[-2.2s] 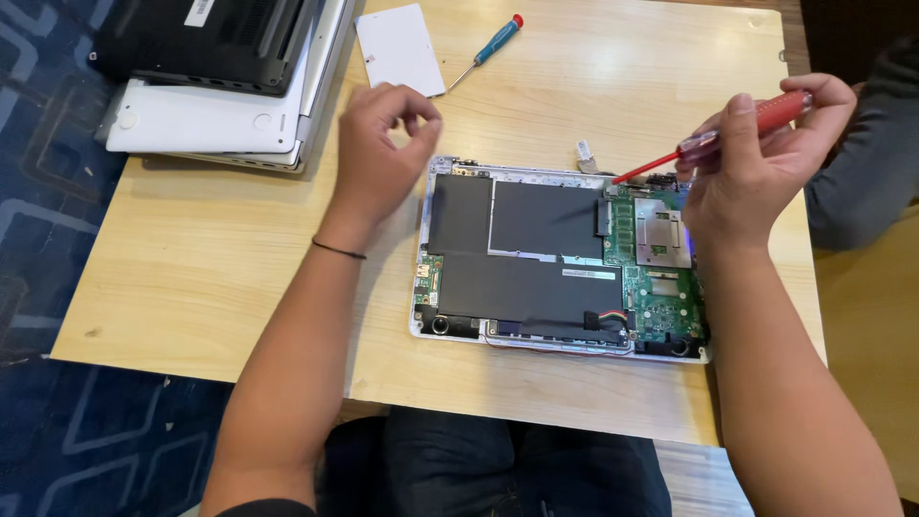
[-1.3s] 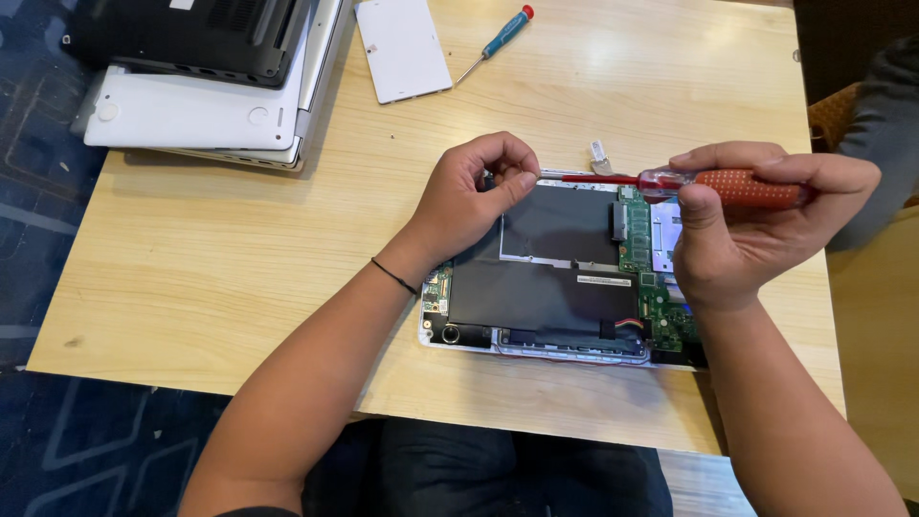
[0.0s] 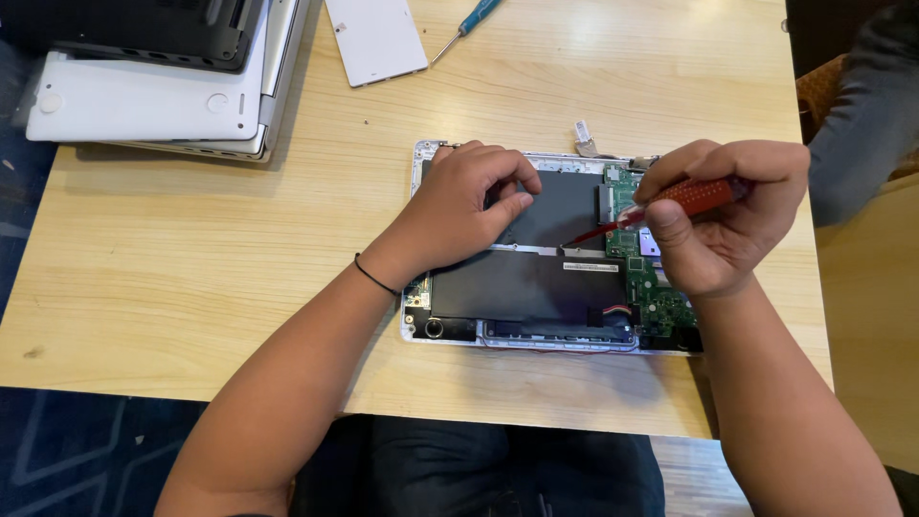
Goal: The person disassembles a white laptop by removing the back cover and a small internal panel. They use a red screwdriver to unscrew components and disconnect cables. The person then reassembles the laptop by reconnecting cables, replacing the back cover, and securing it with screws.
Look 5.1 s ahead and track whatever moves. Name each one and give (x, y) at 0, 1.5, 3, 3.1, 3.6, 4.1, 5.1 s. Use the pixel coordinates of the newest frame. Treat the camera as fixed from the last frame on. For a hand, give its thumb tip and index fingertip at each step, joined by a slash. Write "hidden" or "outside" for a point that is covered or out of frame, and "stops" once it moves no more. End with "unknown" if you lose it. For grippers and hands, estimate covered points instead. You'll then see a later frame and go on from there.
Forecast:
red screwdriver: (661, 210) (651, 199) (685, 178) (682, 181) (660, 195) (652, 198) (610, 239)
left hand: (524, 198)/(531, 200) (547, 245)/(561, 247) (539, 252)/(554, 257) stops
right hand: (648, 204)/(697, 178) (658, 197)/(690, 165) (665, 190)/(774, 104) (666, 193)/(775, 115) (644, 210)/(733, 144) (635, 215)/(723, 150) (615, 222)/(667, 208)

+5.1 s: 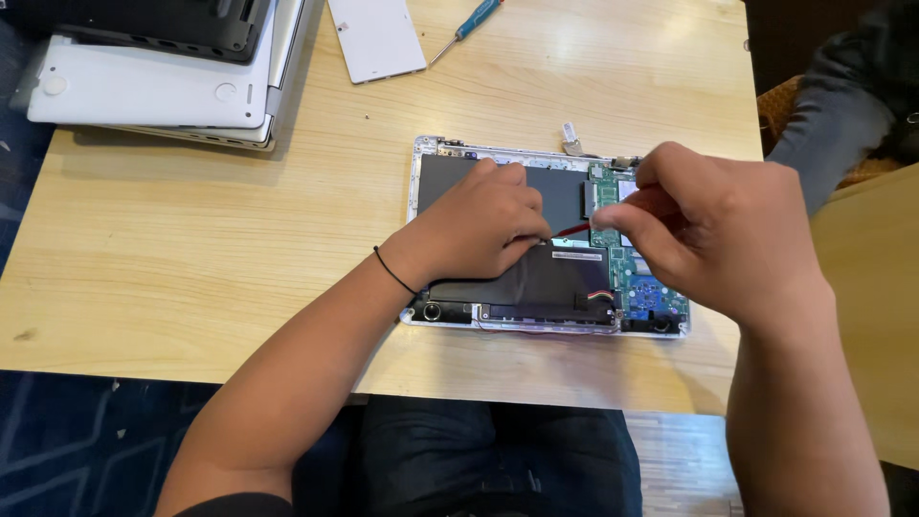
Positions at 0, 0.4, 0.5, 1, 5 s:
red screwdriver: (600, 223) (618, 198) (619, 191) (633, 197) hidden
left hand: (534, 237)/(540, 246) (602, 229)/(591, 214) (603, 220)/(596, 207) (616, 231)/(606, 205) (590, 223)/(616, 199)
right hand: (606, 207)/(650, 194) (588, 195)/(667, 211) (586, 205)/(652, 197) (598, 204)/(659, 202) unknown

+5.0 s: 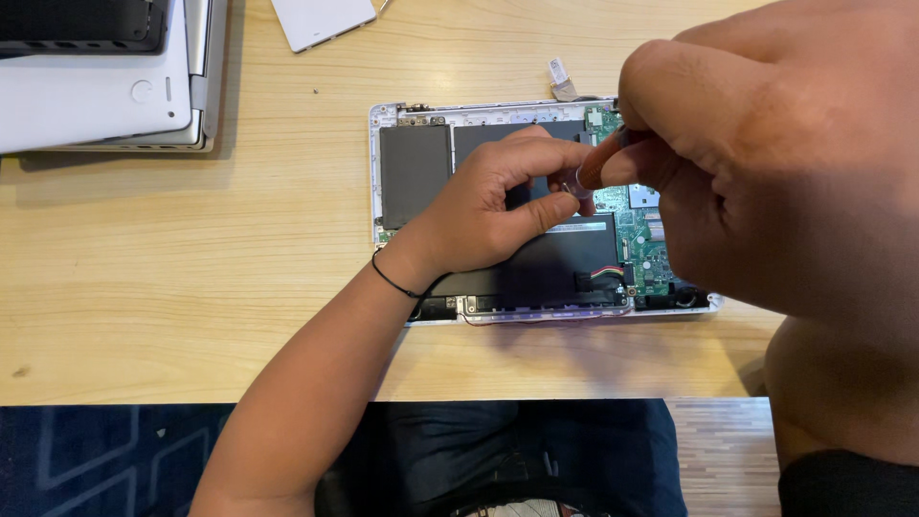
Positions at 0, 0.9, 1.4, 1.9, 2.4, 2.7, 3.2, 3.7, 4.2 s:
red screwdriver: hidden hidden (583, 179) (588, 196) (560, 76) (506, 71) (490, 73) (494, 99) (536, 65)
left hand: (577, 203)/(609, 166) (293, 94)/(294, 84) (302, 90)/(321, 92) (370, 91)/(375, 94) (407, 115)/(400, 114) (401, 82)/(393, 87) (395, 70)/(392, 79) (406, 67)/(405, 85) (300, 65)/(301, 78)

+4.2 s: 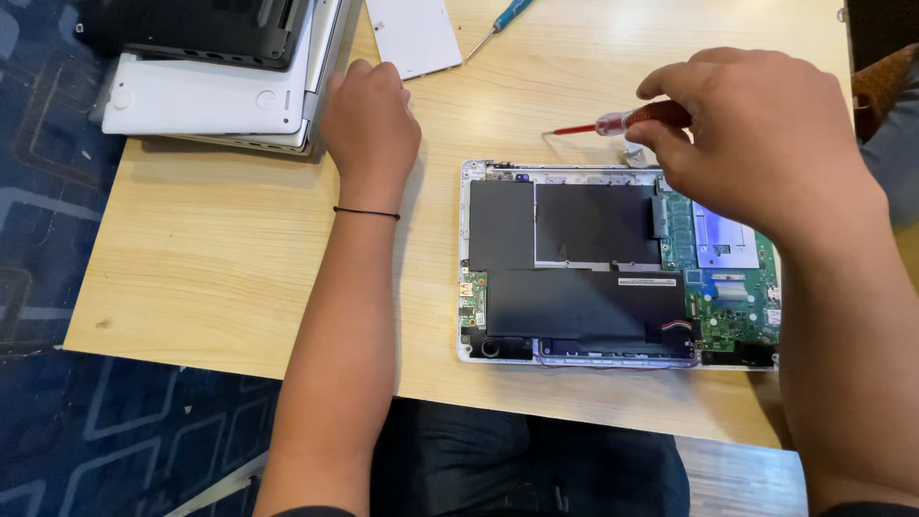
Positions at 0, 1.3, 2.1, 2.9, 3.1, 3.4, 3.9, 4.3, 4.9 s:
small white rectangular cover panel: (414, 29) (418, 29) (682, 124) (632, 143) (623, 138) (628, 134) (655, 118) (795, 67) (769, 84)
left hand: (395, 95)/(394, 107) (441, 80)/(398, 10) (626, 208)/(626, 129) (573, 135)/(589, 102) (565, 139)/(573, 109) (533, 152)/(543, 138) (489, 318)/(504, 306) (498, 300)/(496, 314) (394, 170)/(406, 174)
right hand: (637, 127)/(655, 115) (656, 134)/(652, 98) (702, 127)/(685, 65) (620, 160)/(630, 120) (609, 156)/(620, 125) (616, 153)/(632, 108) (643, 126)/(678, 85) (782, 80)/(811, 38) (812, 68)/(820, 40)

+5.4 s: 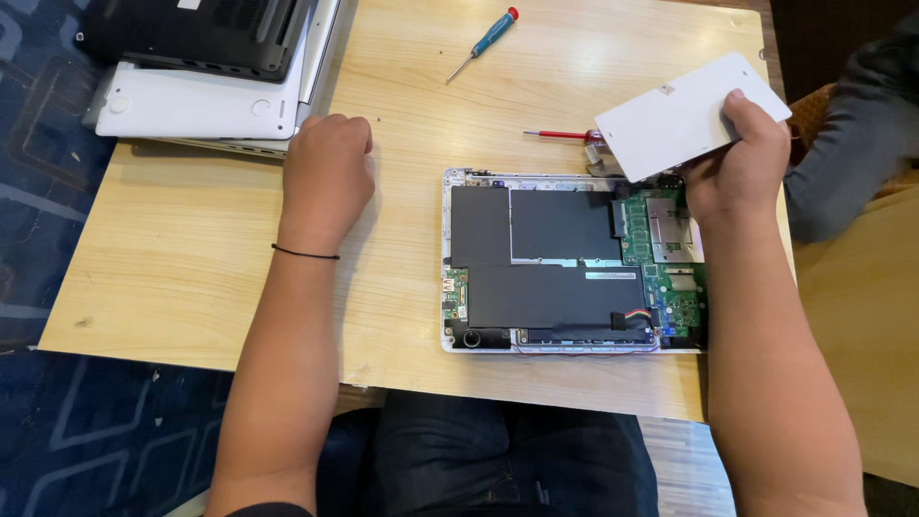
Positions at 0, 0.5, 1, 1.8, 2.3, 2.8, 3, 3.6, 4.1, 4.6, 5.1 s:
small white rectangular cover panel: (692, 116) (679, 96) (678, 82) (559, 131) (518, 167) (511, 180) (508, 181) (506, 181) (505, 181) (500, 186) (494, 190)
left hand: (341, 156)/(361, 160) (382, 148)/(380, 130) (395, 156)/(384, 125) (457, 140)/(461, 131) (457, 140)/(464, 134) (474, 151)/(472, 146) (472, 153)/(472, 145) (470, 155)/(467, 147) (474, 149)/(466, 157) (469, 151)/(467, 153) (465, 160)/(457, 156)
right hand: (731, 99)/(732, 81) (726, 115)/(741, 102) (712, 120)/(748, 74) (604, 159)/(636, 113) (554, 194)/(585, 150) (544, 205)/(571, 157) (542, 208)/(568, 161) (541, 209)/(568, 163) (539, 209)/(565, 164) (540, 213)/(562, 163) (538, 214)/(551, 159)

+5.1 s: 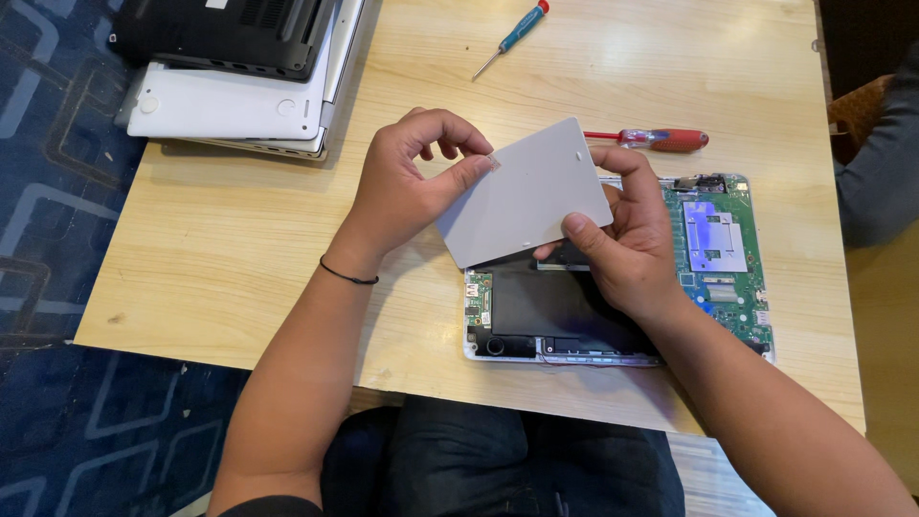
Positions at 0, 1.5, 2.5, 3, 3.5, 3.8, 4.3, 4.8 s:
left hand: (489, 162)/(482, 158) (496, 152)/(499, 149) (487, 158)/(493, 158) (484, 160)/(492, 171) (484, 162)/(491, 165) (481, 164)/(484, 168) (485, 174)/(473, 160) (479, 164)/(485, 157)

